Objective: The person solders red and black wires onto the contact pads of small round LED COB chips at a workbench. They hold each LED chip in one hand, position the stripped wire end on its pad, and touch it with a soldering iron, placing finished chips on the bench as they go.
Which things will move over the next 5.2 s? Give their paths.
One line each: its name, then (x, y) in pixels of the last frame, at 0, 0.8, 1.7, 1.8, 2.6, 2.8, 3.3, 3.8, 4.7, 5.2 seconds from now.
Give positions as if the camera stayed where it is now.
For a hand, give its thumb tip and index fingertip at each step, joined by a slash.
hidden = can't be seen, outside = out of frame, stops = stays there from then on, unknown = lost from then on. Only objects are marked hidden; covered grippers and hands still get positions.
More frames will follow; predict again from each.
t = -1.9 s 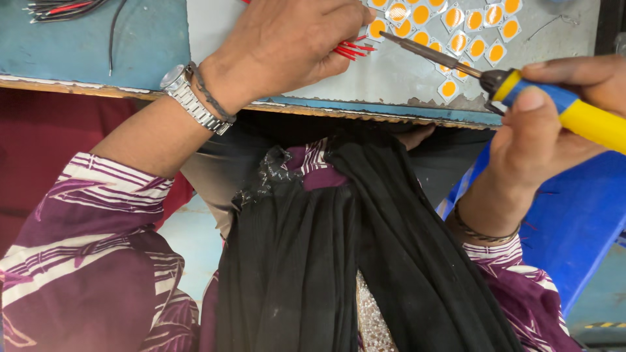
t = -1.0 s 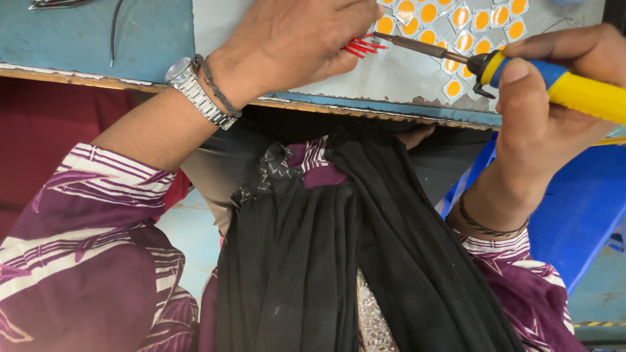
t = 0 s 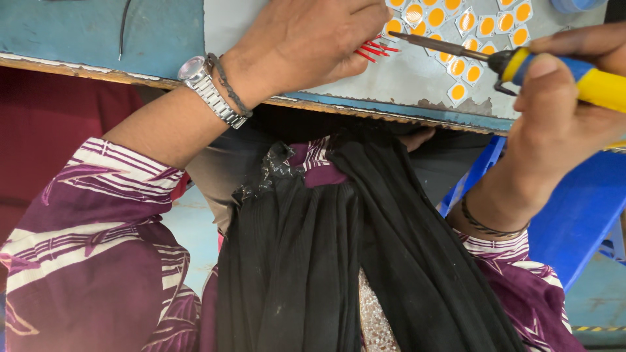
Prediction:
yellow and blue soldering iron: (530, 68) (599, 66) (617, 55) (620, 47) (469, 46) (460, 47) (457, 55) (459, 53) (541, 139) (527, 136)
bunch of red wires: (366, 48) hidden hidden (248, 34) (318, 66) (316, 75) (313, 80) (324, 86) (330, 77) (331, 75)
orange and white LED chip: (434, 41) (434, 41) (434, 41) (434, 41) (393, 75) (384, 76) (396, 81) (388, 79) (388, 71) (393, 69)
right hand: (550, 55)/(544, 56) outside/(591, 123) outside/(608, 78) outside/(624, 53) (427, 87)/(450, 65) (409, 91)/(434, 65) (413, 96)/(435, 75) (408, 94)/(438, 67) (581, 157)/(564, 136) (548, 135)/(553, 120)

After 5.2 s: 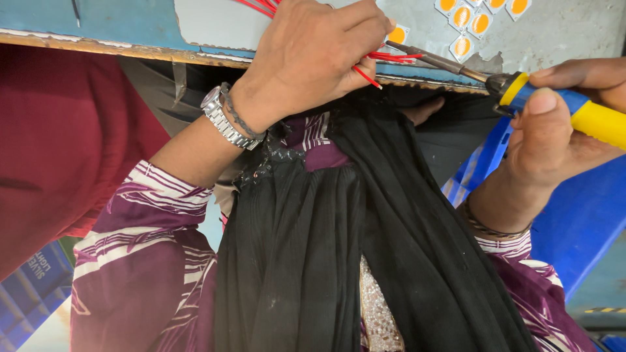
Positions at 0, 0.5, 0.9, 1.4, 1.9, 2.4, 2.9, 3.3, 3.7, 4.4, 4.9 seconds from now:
yellow and blue soldering iron: (526, 95) (514, 104) (543, 80) (541, 77) (555, 75) outside outside outside outside outside outside
bunch of red wires: (321, 37) (323, 34) (323, 33) (327, 36) (331, 37) (310, 13) outside (319, 5) (323, 7) (316, 9) (315, 19)
orange and white LED chip: (396, 36) (399, 34) (401, 33) (403, 35) (405, 36) outside hidden hidden hidden hidden hidden
orange and white LED chip: (447, 4) (447, 4) (447, 4) (447, 4) (447, 4) (447, 4) (447, 4) (425, 22) (422, 24) (417, 25) (414, 25)
left hand: (359, 56)/(369, 32) (356, 52)/(367, 35) (357, 52)/(368, 34) (371, 59)/(372, 36) (375, 56)/(374, 35) (371, 33)/(368, 3) outside (369, 6)/outside (376, 7)/outside (365, 28)/(366, 19) (360, 38)/(371, 9)
right hand: (548, 91)/(557, 77) (548, 93)/(547, 90) (578, 69)/(560, 72) (572, 61)/(556, 66) (595, 62)/(571, 70) outside/(621, 56) (464, 31)/outside (415, 43)/(464, 4) (410, 41)/(458, 6) (415, 40)/(465, 10) (449, 52)/(493, 20)

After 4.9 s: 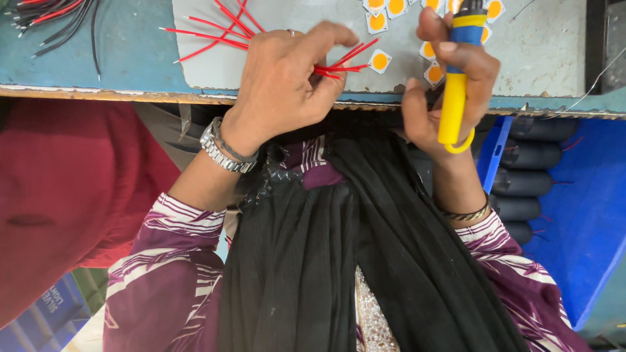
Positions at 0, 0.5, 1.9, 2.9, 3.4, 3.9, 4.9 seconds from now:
yellow and blue soldering iron: (467, 34) (572, 71) (502, 108) (500, 99) (512, 96) (496, 98) (507, 90)
bunch of red wires: (293, 61) (311, 54) (345, 67) (348, 67) (351, 67) stops
left hand: (335, 74)/(341, 50) (338, 71)/(350, 53) (345, 69)/(356, 55) (349, 70)/(360, 52) (352, 68)/(359, 54) stops
right hand: (417, 79)/(447, 53) (538, 128)/(560, 90) (517, 98)/(519, 95) (518, 86)/(517, 87) (533, 86)/(527, 90) (524, 91)/(523, 91) (524, 83)/(525, 80)

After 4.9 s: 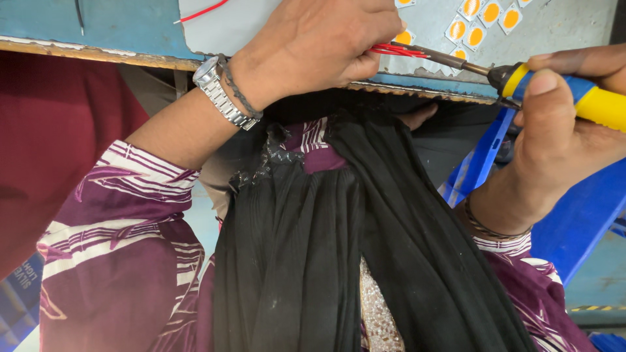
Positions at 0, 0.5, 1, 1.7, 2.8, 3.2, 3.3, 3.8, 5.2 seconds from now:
yellow and blue soldering iron: (526, 84) (577, 79) outside (465, 4) (468, 2) (590, 80) (583, 108) (519, 100) (519, 86)
bunch of red wires: (368, 47) (366, 48) outside (301, 8) (318, 34) (323, 36) (325, 38) (356, 52) (358, 53)
orange and white LED chip: hidden outside outside (397, 32) (392, 41) stops
left hand: (365, 51)/(374, 34) (364, 54)/(374, 35) outside (356, 15)/outside (360, 63)/(378, 33) (354, 59)/(369, 38) (350, 58)/(368, 38) (351, 54)/(366, 39) (349, 53)/(364, 42)
right hand: (547, 77)/(545, 74) (613, 83)/(582, 87) (448, 34)/(460, 6) (407, 51)/(437, 19) (416, 50)/(451, 16) (593, 100)/(614, 76) (595, 114)/(598, 97) (544, 95)/(553, 87) (548, 76)/(540, 75)

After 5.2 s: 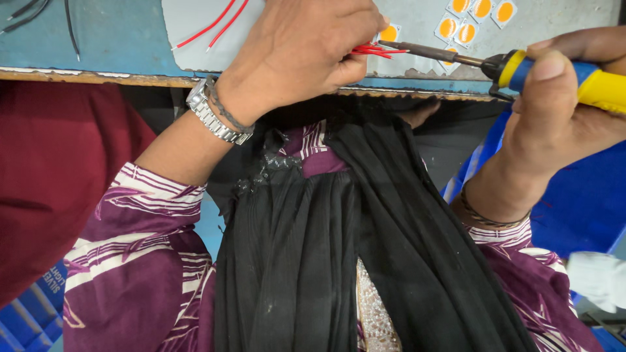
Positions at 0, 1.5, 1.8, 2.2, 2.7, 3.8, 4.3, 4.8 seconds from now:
yellow and blue soldering iron: (523, 73) (497, 81) (539, 77) outside outside outside outside outside
bunch of red wires: (352, 47) (348, 48) (347, 47) (290, 19) outside outside outside outside
orange and white LED chip: (388, 34) (383, 36) (383, 35) (382, 9) hidden hidden hidden hidden
left hand: (344, 48)/(358, 36) (340, 55)/(356, 34) (341, 54)/(355, 32) (339, 32)/(337, 12) outside (363, 22)/(368, 5) (374, 8)/outside (378, 18)/outside
right hand: (553, 62)/(546, 60) (515, 73)/(523, 69) (571, 71)/(564, 64) (561, 40)/(589, 9) (451, 15)/outside (414, 1)/outside outside outside

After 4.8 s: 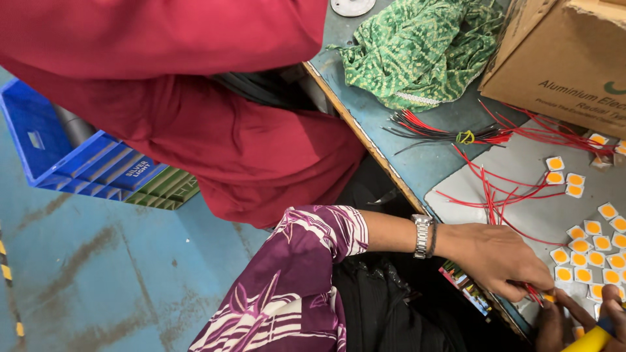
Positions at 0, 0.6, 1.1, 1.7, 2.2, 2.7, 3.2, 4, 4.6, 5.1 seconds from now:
yellow and blue soldering iron: (599, 334) (598, 340) (608, 326) (603, 330) (609, 333) (603, 336) outside outside outside outside
bunch of red wires: (507, 249) (506, 247) (500, 241) (482, 246) (481, 247) (484, 252) (484, 253) (470, 255) stops
orange and white LED chip: (549, 297) (551, 297) (548, 299) (551, 307) (552, 308) (550, 315) (544, 313) stops
left hand: (520, 297)/(534, 290) (530, 296)/(542, 286) (521, 291)/(529, 278) (500, 302)/(518, 291) (507, 305)/(517, 292) (500, 309)/(524, 298) (498, 308)/(524, 297) (492, 306)/(515, 296) (494, 309)/(512, 297) (496, 311)/(516, 298)
right hand: (551, 297)/(615, 305) (543, 299)/(597, 301) (542, 311)/(603, 312) (535, 313)/(591, 314) (539, 315)/(601, 318) (537, 322)/(591, 321) outside outside outside outside

